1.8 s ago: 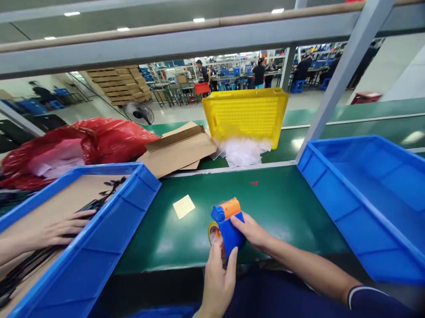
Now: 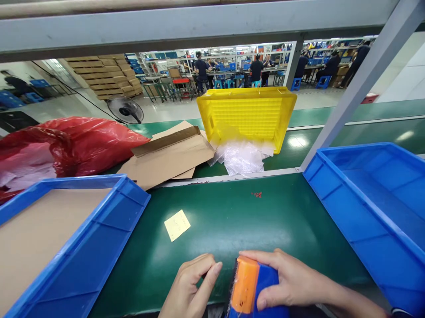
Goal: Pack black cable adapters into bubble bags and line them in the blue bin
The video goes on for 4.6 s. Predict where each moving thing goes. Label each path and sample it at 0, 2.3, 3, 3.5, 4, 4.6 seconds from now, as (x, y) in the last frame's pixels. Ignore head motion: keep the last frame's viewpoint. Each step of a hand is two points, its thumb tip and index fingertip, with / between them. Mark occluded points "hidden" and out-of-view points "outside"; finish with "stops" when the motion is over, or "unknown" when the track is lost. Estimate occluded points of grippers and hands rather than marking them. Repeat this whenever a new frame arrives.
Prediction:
blue and orange tape dispenser: (256, 289) outside outside stops
strip of clear tape: hidden hidden hidden (208, 273) (223, 239) (246, 222)
right hand: (257, 314)/(238, 257) outside unknown

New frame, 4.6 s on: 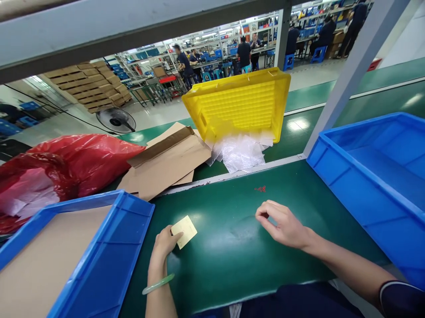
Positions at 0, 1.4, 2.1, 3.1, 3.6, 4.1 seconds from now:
yellow paper note: (184, 231) (227, 233) (235, 227) (243, 227) hidden hidden
strip of clear tape: (251, 226) (243, 209) (272, 225) (255, 201) (263, 215) (276, 239)
left hand: (182, 232)/(177, 230) (220, 244)/(218, 241) (229, 237)/(223, 236) (238, 234)/(232, 233) (356, 168)/(344, 177) unknown
right hand: (260, 217)/(261, 224) (249, 214)/(246, 209) (279, 230)/(280, 229) (258, 206)/(256, 199) (298, 188)/(302, 184) (290, 254)/(274, 242)

